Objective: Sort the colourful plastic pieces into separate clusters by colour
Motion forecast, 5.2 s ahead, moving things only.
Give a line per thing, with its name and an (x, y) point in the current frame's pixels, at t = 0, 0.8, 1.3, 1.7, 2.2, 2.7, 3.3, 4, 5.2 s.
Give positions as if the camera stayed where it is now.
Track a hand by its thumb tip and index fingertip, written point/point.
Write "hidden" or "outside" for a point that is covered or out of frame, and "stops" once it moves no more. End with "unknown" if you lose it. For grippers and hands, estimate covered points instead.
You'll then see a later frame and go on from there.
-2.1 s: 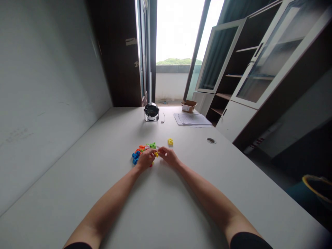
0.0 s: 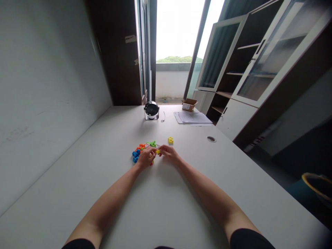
yellow plastic bolt with nut: (158, 151) (157, 150) (157, 150) (157, 150) (176, 139) (178, 143) (175, 141) stops
yellow plastic bolt with nut: (153, 163) (153, 163) (153, 163) (153, 163) hidden hidden hidden hidden (159, 158)
right hand: (160, 151)/(159, 150) (158, 153)/(159, 151) (159, 152)/(158, 149) (160, 152)/(157, 149) (178, 138)/(178, 137) (181, 142)/(179, 141) (176, 144)/(175, 141) stops

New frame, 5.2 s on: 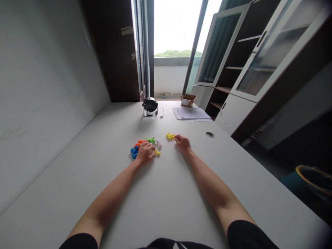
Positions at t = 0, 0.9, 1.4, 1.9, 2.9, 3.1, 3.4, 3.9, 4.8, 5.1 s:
yellow plastic bolt with nut: (158, 154) (158, 153) (157, 149) stops
right hand: (176, 139)/(175, 138) (176, 139)/(175, 139) (161, 144)/(158, 143) (158, 149)/(155, 147) (155, 150)/(157, 148) (156, 149)/(158, 147) (156, 150)/(156, 148) (158, 150)/(156, 146) stops

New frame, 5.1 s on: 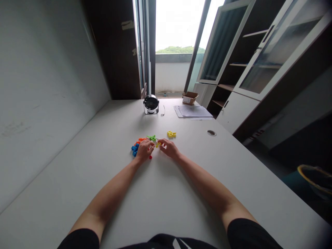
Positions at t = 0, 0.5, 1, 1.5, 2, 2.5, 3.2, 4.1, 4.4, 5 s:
yellow plastic bolt with nut: (158, 145) (159, 147) (158, 146) (157, 146) (157, 145) (157, 145) (167, 133) (172, 134) stops
right hand: (161, 147)/(158, 143) (161, 147)/(157, 144) (159, 146)/(159, 145) (160, 146)/(160, 146) (158, 149)/(157, 146) (158, 147)/(156, 145) (170, 135)/(169, 134) (173, 134)/(174, 134) (174, 133)/(174, 132) (162, 147)/(159, 143)

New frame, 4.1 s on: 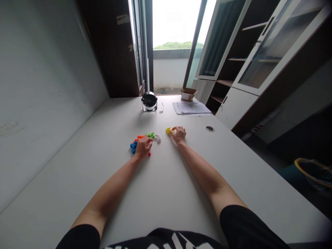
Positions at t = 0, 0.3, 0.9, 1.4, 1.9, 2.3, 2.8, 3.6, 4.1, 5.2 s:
red plastic nut: (149, 154) (149, 154) (149, 154) (149, 154) (149, 154) (149, 154) (149, 151) (153, 141) stops
left hand: (151, 142)/(153, 142) (151, 142)/(153, 142) (151, 142)/(152, 143) (151, 143)/(153, 143) (151, 143)/(153, 143) (150, 140)/(152, 142) (143, 137)/(148, 139) (151, 143)/(153, 137) stops
right hand: (171, 130)/(172, 130) (173, 129)/(173, 129) (161, 143)/(158, 140) (160, 145)/(155, 145) (156, 147)/(154, 141) (157, 143)/(155, 140) (151, 152)/(152, 151) (154, 140)/(156, 144) (154, 140)/(155, 142) (154, 142)/(154, 140)

